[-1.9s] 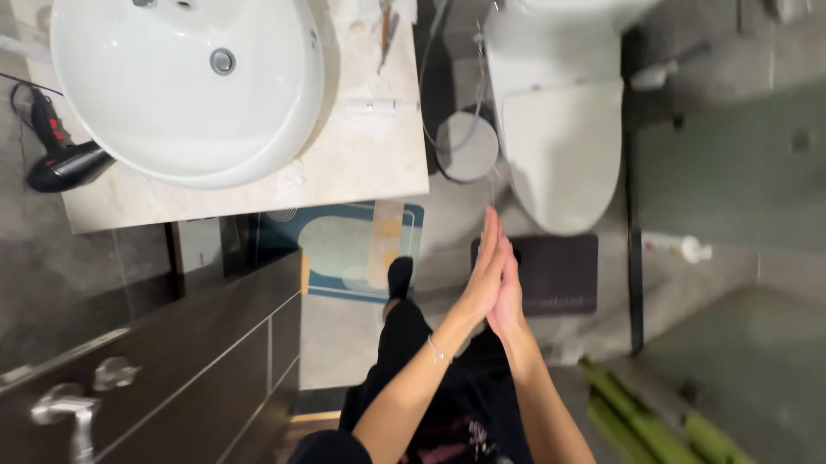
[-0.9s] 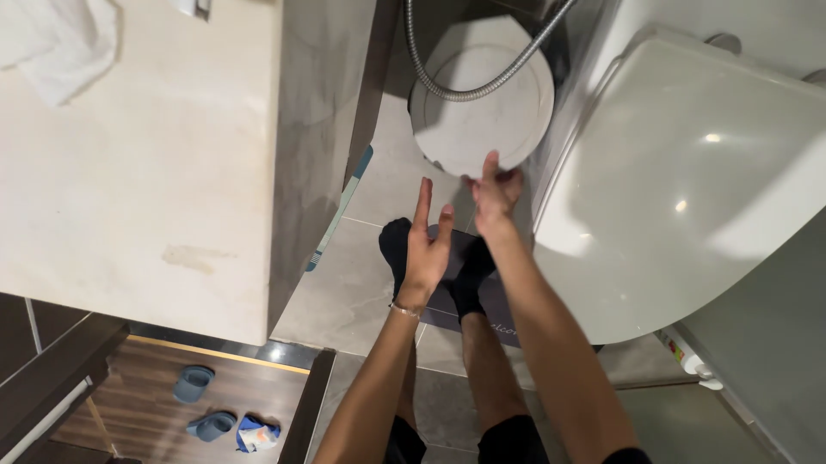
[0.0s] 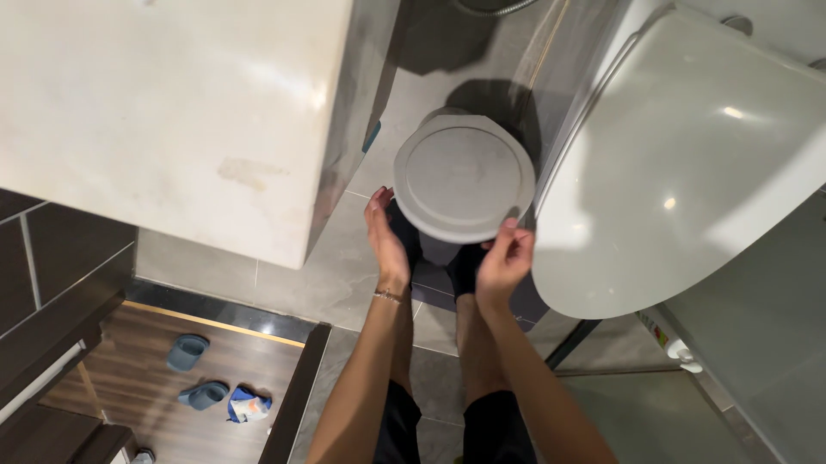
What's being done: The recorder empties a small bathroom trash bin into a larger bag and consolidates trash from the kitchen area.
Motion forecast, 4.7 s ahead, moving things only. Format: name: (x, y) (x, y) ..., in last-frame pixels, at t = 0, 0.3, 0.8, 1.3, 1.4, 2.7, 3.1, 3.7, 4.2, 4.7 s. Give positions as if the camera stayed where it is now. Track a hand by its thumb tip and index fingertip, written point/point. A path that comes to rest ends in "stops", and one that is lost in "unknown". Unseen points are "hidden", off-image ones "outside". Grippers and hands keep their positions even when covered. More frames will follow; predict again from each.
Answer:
small gray lidded trash bin: (463, 178) (462, 160) (462, 164) (448, 156) (446, 158) (485, 137) stops
black trash bag: hidden (453, 197) (452, 206) (419, 219) (413, 227) outside outside hidden hidden hidden
left hand: (375, 202)/(382, 188) (397, 218)/(387, 205) (409, 198)/(404, 204) (424, 251)/(416, 230) (417, 253)/(416, 239) outside/(225, 454) outside outside outside outside
right hand: (512, 225)/(502, 230) (526, 163)/(530, 165) (521, 171)/(524, 165) (506, 181)/(509, 171) (503, 192)/(507, 176) (506, 388)/(497, 350) (507, 436)/(505, 414) outside outside outside/(66, 304)

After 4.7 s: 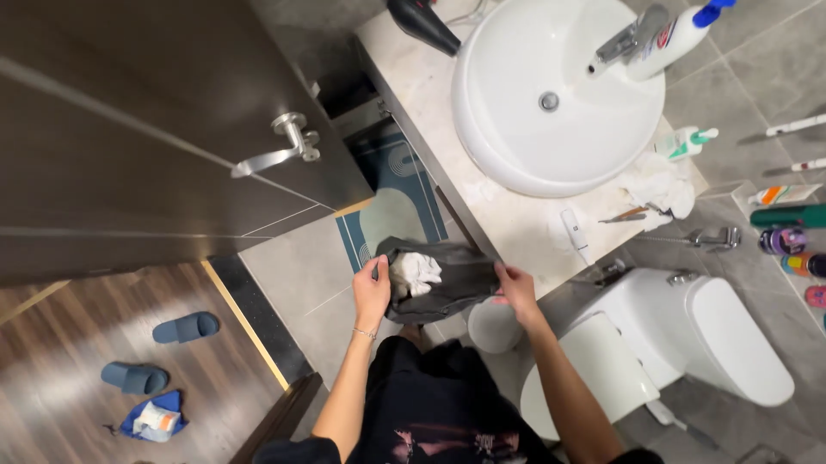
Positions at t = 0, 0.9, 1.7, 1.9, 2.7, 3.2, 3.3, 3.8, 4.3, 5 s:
black trash bag: (436, 280) (441, 244) (503, 262) (509, 263) (511, 273) (507, 277) (508, 278) (501, 276) (504, 281) (520, 264)
small crumpled white tissue: (488, 191) (511, 205) hidden hidden hidden hidden hidden hidden hidden hidden
white electric trimmer: (574, 232) (574, 232) (571, 231) (571, 233) (589, 322) (547, 271) stops
white tissue: hidden hidden hidden hidden hidden hidden hidden (560, 213) (565, 219) (626, 228)
left hand: (384, 257)/(383, 257) (401, 235)/(401, 236) (462, 269)/(454, 266) (472, 273)/(461, 270) (486, 295)/(479, 289) (469, 302)/(457, 293) (467, 301)/(460, 290) (460, 298)/(447, 290) (458, 299)/(451, 288) (472, 272)/(469, 258)
right hand: (498, 268)/(494, 273) (515, 214)/(519, 215) (567, 255)/(584, 238) (568, 253)/(579, 243) (578, 339)/(584, 337) (545, 272)/(555, 257) (549, 273)/(557, 257) (560, 229)/(568, 226) (572, 238)/(581, 224) (614, 226)/(635, 217)

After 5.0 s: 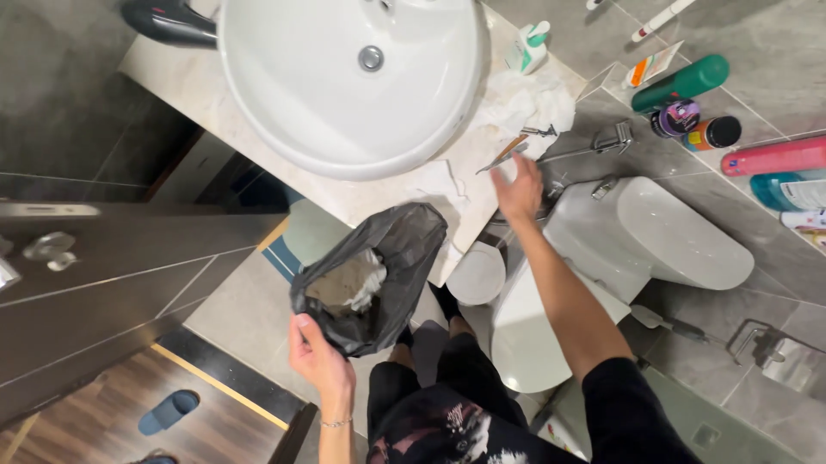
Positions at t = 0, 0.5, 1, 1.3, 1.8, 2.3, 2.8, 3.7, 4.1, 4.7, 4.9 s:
black trash bag: (368, 277) (364, 283) (384, 260) (390, 271) (383, 279) (360, 290) (357, 285) (346, 276) stops
white tissue: (507, 169) (463, 189) (408, 238) hidden hidden hidden hidden hidden hidden hidden hidden
flat white wipe: (439, 182) (439, 182) (439, 182) (439, 182) (439, 182) (439, 182) (439, 182) (415, 200) (414, 230) (432, 215) (448, 226)
metal razor with dark head: (539, 131) (539, 131) (539, 131) (539, 131) (529, 130) (475, 191) (467, 208) (453, 239) stops
left hand: (301, 318)/(304, 297) (304, 306)/(312, 293) (347, 281)/(341, 269) (342, 294)/(336, 277) (329, 290)/(332, 273) (284, 319)/(297, 306) (301, 324)/(301, 320) (351, 277)/(337, 277) (385, 228)/(391, 229) (390, 214)/(396, 220) (399, 198)/(405, 205)
right hand: (493, 172)/(512, 152) (452, 195)/(460, 192) (414, 236)/(413, 219) (499, 158)/(517, 143) (524, 138)/(524, 127) (483, 206)/(483, 202) (444, 211)/(445, 199) (431, 188)/(430, 184) (425, 202)/(422, 193) (452, 174)/(443, 188) (458, 206)/(455, 211)

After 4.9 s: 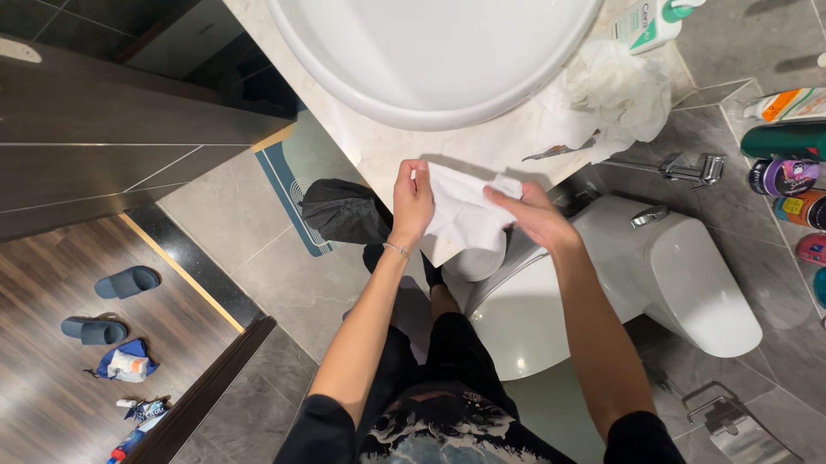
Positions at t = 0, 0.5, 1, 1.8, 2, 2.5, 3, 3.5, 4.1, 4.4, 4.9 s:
white electric trimmer: (454, 227) (454, 227) (454, 227) (442, 214) (439, 211) (432, 214) (460, 161) (458, 158) (460, 167) stops
flat white wipe: (466, 208) (474, 178) (488, 165) (481, 153) stops
metal razor with dark head: (469, 228) (469, 228) (471, 226) (481, 172) stops
brown-handled metal grooming tool: (558, 151) (558, 151) (558, 151) (558, 151) (558, 151) (558, 151) (548, 150) (521, 161) (490, 171) stops
bunch of crumpled white tissues: (607, 101) (607, 101) (607, 101) (607, 101) (607, 101) (607, 101) (607, 101) (607, 101) (607, 101) (592, 103) (582, 98)
left hand: (424, 163)/(428, 172) (434, 155)/(430, 148) (465, 184)/(465, 166) (465, 208)/(438, 181) (456, 216)/(425, 201) (444, 231)/(424, 220) (465, 185)/(444, 173) (472, 194)/(475, 167) (483, 188)/(488, 164) (516, 178)/(525, 152) (534, 163)/(556, 122)
right hand: (488, 195)/(482, 197) (498, 157)/(503, 140) (471, 221)/(477, 219) (478, 181)/(488, 185) (479, 183)/(486, 185) (477, 182)/(484, 184) (551, 161)/(551, 147) (518, 154)/(527, 149) (545, 134)/(588, 98) (565, 147)/(580, 127) (557, 135)/(579, 97)

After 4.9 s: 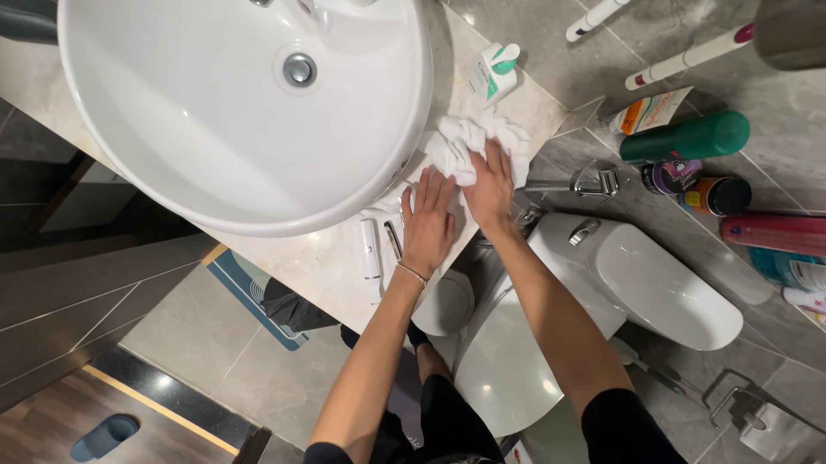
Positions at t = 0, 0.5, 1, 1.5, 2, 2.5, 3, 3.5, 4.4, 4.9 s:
black trash bag: (294, 307) (294, 307) (294, 307) (294, 307) (294, 307) (294, 307) (281, 307) (202, 440) outside outside
bunch of crumpled white tissues: (475, 146) (491, 154) (475, 157) (343, 298) (280, 354) (336, 305) (328, 320) outside outside outside
left hand: (446, 220)/(451, 179) (443, 232)/(443, 205) (441, 239)/(440, 214) (348, 290)/(349, 268) (296, 355)/(309, 338) (345, 304)/(315, 306) (288, 330)/(283, 323) outside outside outside
right hand: (464, 184)/(470, 146) (489, 171)/(490, 144) (477, 180)/(477, 156) (360, 311)/(352, 271) (275, 363)/(269, 344) (339, 304)/(342, 295) (333, 314)/(336, 305) (182, 456)/(190, 426) outside outside

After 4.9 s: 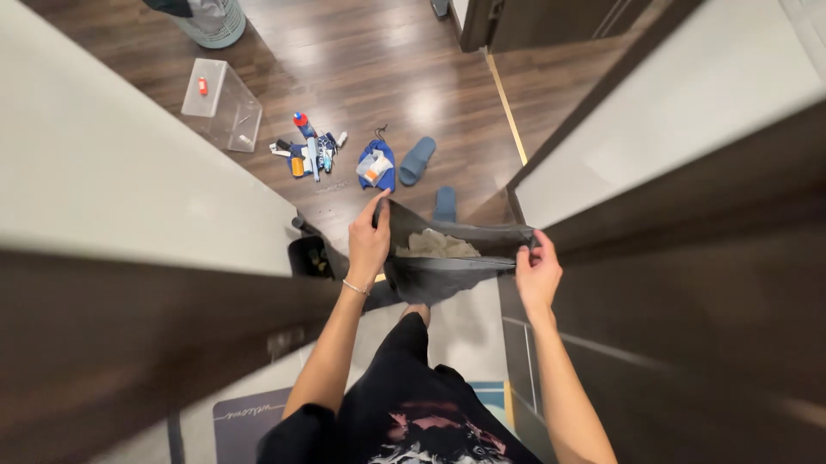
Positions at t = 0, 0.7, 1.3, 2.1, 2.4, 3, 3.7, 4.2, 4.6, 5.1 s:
black trash bag: (445, 255) (390, 94) (336, 20) outside outside outside outside outside outside outside
bunch of crumpled white tissues: (436, 244) (372, 76) (321, 1) outside outside outside outside outside outside outside
left hand: (387, 201)/(387, 190) (304, 25)/(303, 25) outside outside outside outside outside outside outside outside
right hand: (519, 246)/(531, 229) (466, 61)/(468, 69) outside outside outside outside outside outside outside outside

